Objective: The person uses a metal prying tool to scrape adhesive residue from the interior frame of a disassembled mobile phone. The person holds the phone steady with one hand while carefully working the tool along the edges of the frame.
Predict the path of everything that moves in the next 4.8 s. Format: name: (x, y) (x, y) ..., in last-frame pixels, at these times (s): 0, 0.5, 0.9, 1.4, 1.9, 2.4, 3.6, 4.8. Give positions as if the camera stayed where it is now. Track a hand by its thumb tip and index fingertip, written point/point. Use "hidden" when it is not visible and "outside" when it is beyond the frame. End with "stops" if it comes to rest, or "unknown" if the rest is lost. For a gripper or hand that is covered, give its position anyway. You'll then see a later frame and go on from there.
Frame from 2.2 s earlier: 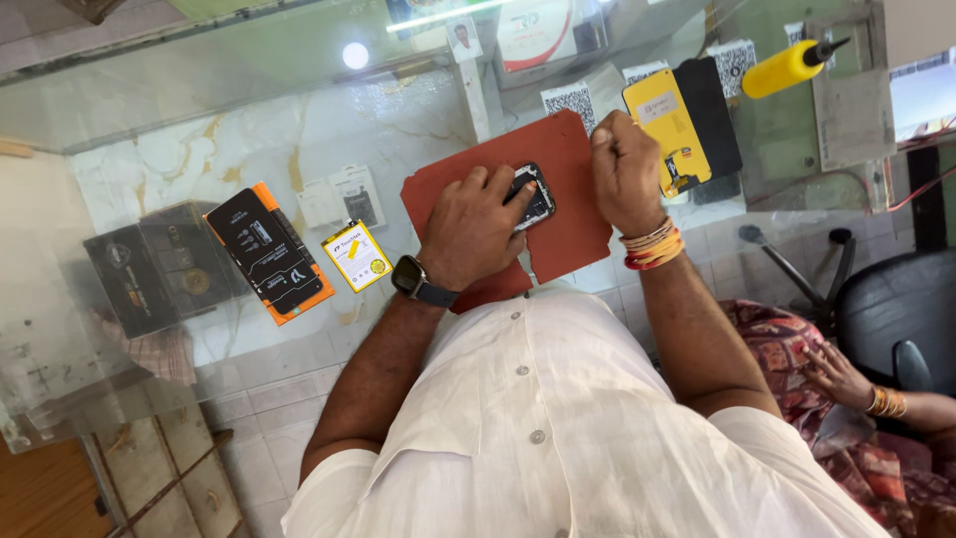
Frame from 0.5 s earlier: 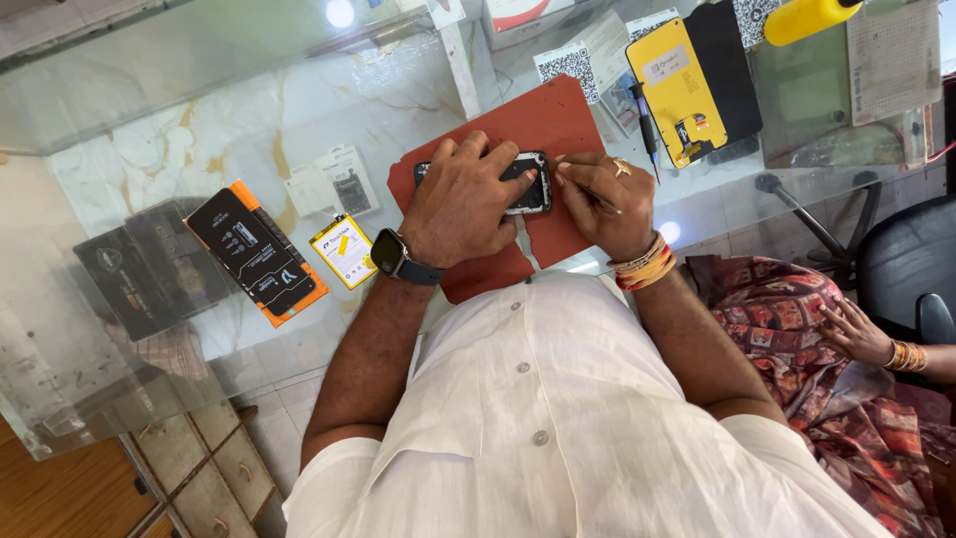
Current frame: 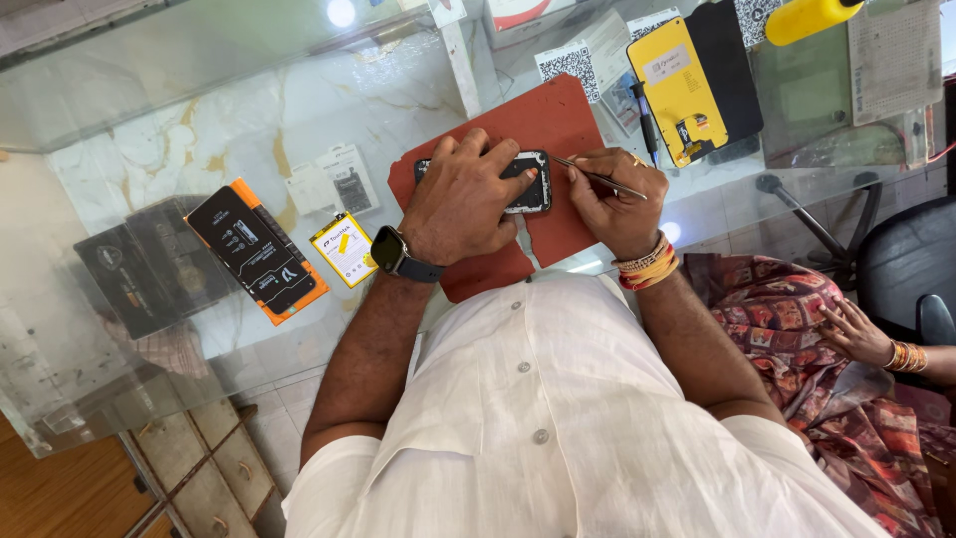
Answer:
disassembled phone frame: (484, 184) (492, 181) (506, 166) (505, 164) (514, 172) stops
thin metal prying tool: (599, 179) (604, 188) (616, 222) (613, 228) (612, 243) (602, 236) (617, 242) (617, 238)
left hand: (505, 219)/(526, 179) (498, 225)/(532, 190) (502, 209)/(539, 196) (545, 239)/(523, 139) (544, 243)/(529, 159) stops
right hand: (575, 169)/(581, 164) (578, 180)/(585, 176) (590, 207)/(603, 208) (591, 208)/(603, 211) (589, 219)/(603, 225) (580, 209)/(592, 216) (591, 217)/(607, 225) (590, 217)/(606, 223)

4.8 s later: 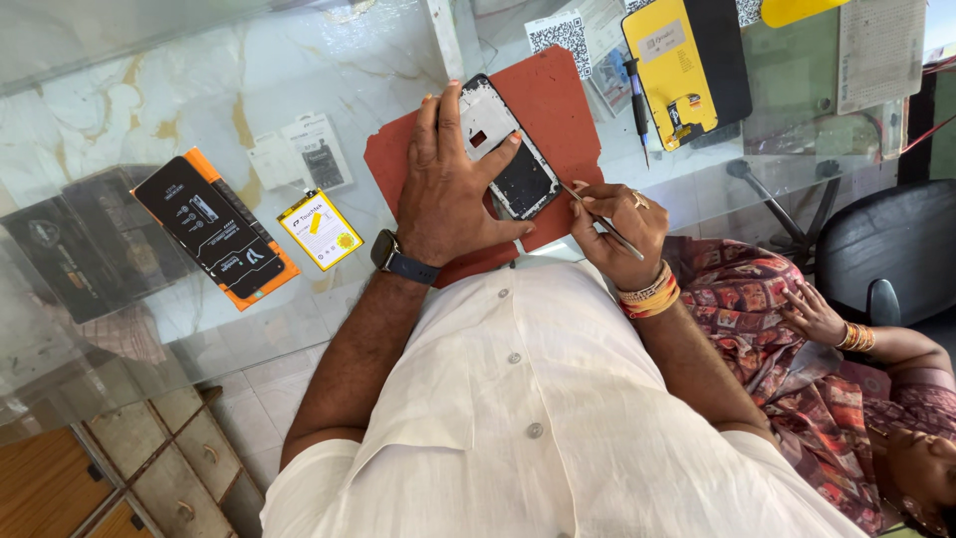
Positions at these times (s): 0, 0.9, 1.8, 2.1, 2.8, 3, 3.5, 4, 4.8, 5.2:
right hand: (577, 201)/(593, 206) (576, 198)/(593, 204) (571, 196)/(584, 202) (570, 194)/(582, 202) (571, 195)/(585, 202) (572, 196)/(581, 195) (566, 196)/(574, 194) (560, 188)/(567, 189) (562, 191)/(570, 192) (587, 168)/(584, 174)

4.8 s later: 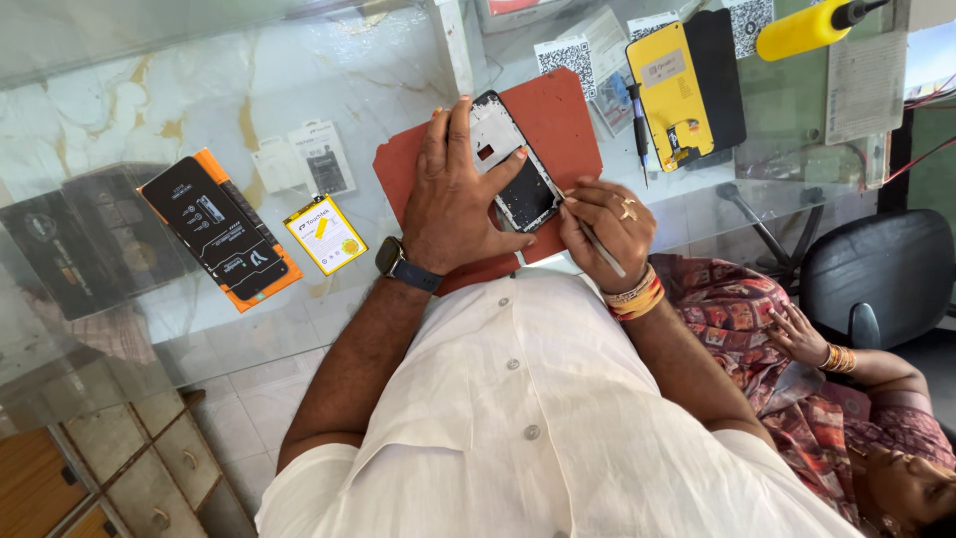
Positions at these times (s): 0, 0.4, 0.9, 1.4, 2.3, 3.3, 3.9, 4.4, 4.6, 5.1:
thin metal prying tool: (590, 236) (609, 223) (568, 164) (546, 168) (559, 170) hidden (534, 157) (608, 153) (575, 183) (573, 186)
right hand: (564, 206)/(572, 207) (589, 185)/(586, 191) (548, 167)/(555, 164) (539, 152)/(550, 154) (545, 165)/(548, 159) (589, 112)/(603, 139) (529, 143)/(544, 143) (577, 147)/(582, 138) (553, 180)/(553, 164) (558, 182)/(553, 166)

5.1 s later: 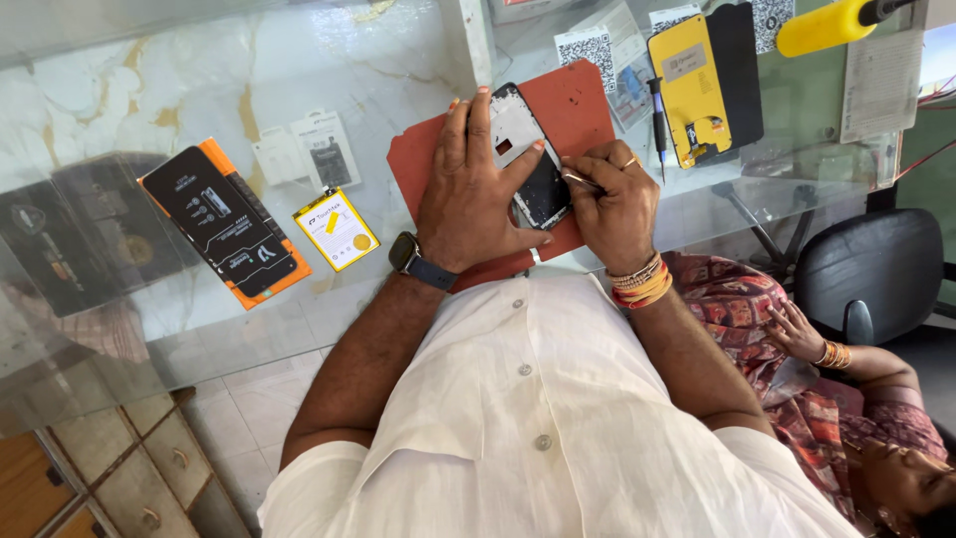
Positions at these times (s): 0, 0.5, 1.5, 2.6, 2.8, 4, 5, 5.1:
thin metal prying tool: (589, 182) (643, 133) (593, 208) (588, 207) (585, 203) (590, 202) (581, 183) (573, 169)
left hand: (544, 235)/(541, 148) (545, 236)/(543, 148) (543, 237)/(553, 139) (545, 236)/(552, 139) (543, 235)/(552, 140) (543, 234)/(555, 133) (542, 234)/(522, 110) (541, 235)/(521, 111)
right hand: (574, 178)/(569, 161) (630, 147)/(624, 141) (571, 182)/(580, 179) (568, 181)/(576, 180) (564, 178)/(573, 175) (569, 176)/(576, 175) (556, 158)/(564, 157) (549, 147)/(557, 146)

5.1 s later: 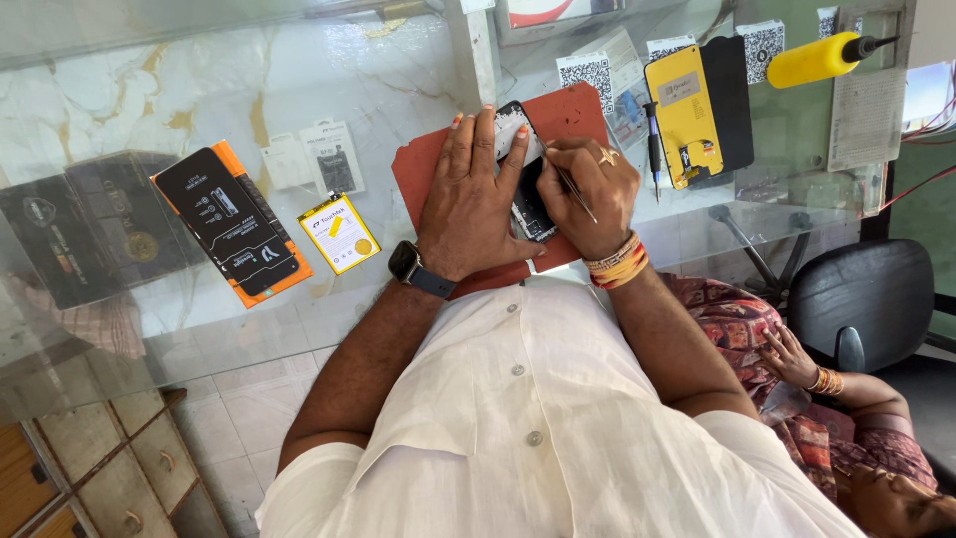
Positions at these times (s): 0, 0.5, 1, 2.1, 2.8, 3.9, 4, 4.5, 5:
thin metal prying tool: (571, 185) (569, 190) (566, 185) (581, 183) (572, 171) (568, 194) (573, 201) (567, 184) (558, 169)
right hand: (548, 163)/(556, 162) (547, 166)/(554, 162) (544, 160)/(551, 156) (553, 159)/(562, 159) (545, 147)/(553, 146) (546, 165)/(551, 160) (550, 169)/(553, 166) (545, 158)/(549, 155) (538, 148)/(543, 143)

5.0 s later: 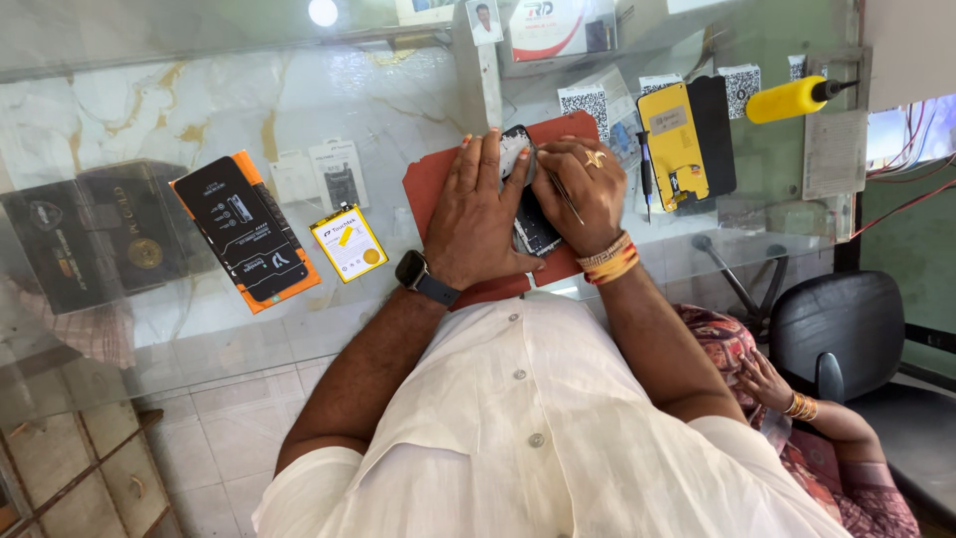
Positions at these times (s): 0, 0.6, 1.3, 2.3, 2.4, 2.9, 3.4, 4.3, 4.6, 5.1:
disassembled phone frame: (524, 193) (525, 193) (524, 192) (528, 193) (527, 191) (528, 193) (532, 210) stops
thin metal prying tool: (559, 188) (567, 198) (593, 215) (586, 187) (597, 197) (603, 151) (577, 176) (574, 167) (582, 186) (595, 219)
left hand: (540, 261)/(525, 150) (539, 262)/(524, 150) (540, 261)/(523, 150) (540, 259)/(525, 148) (540, 259)/(526, 150) (541, 262)/(525, 153) (534, 280)/(533, 173) stops
right hand: (540, 169)/(545, 163) (542, 173)/(548, 169) (565, 195)/(567, 190) (555, 170)/(559, 167) (561, 180)/(564, 175) (585, 139)/(576, 143) (552, 195)/(567, 184) (553, 184)/(566, 180) (561, 141)/(567, 142) (573, 210)/(581, 196)

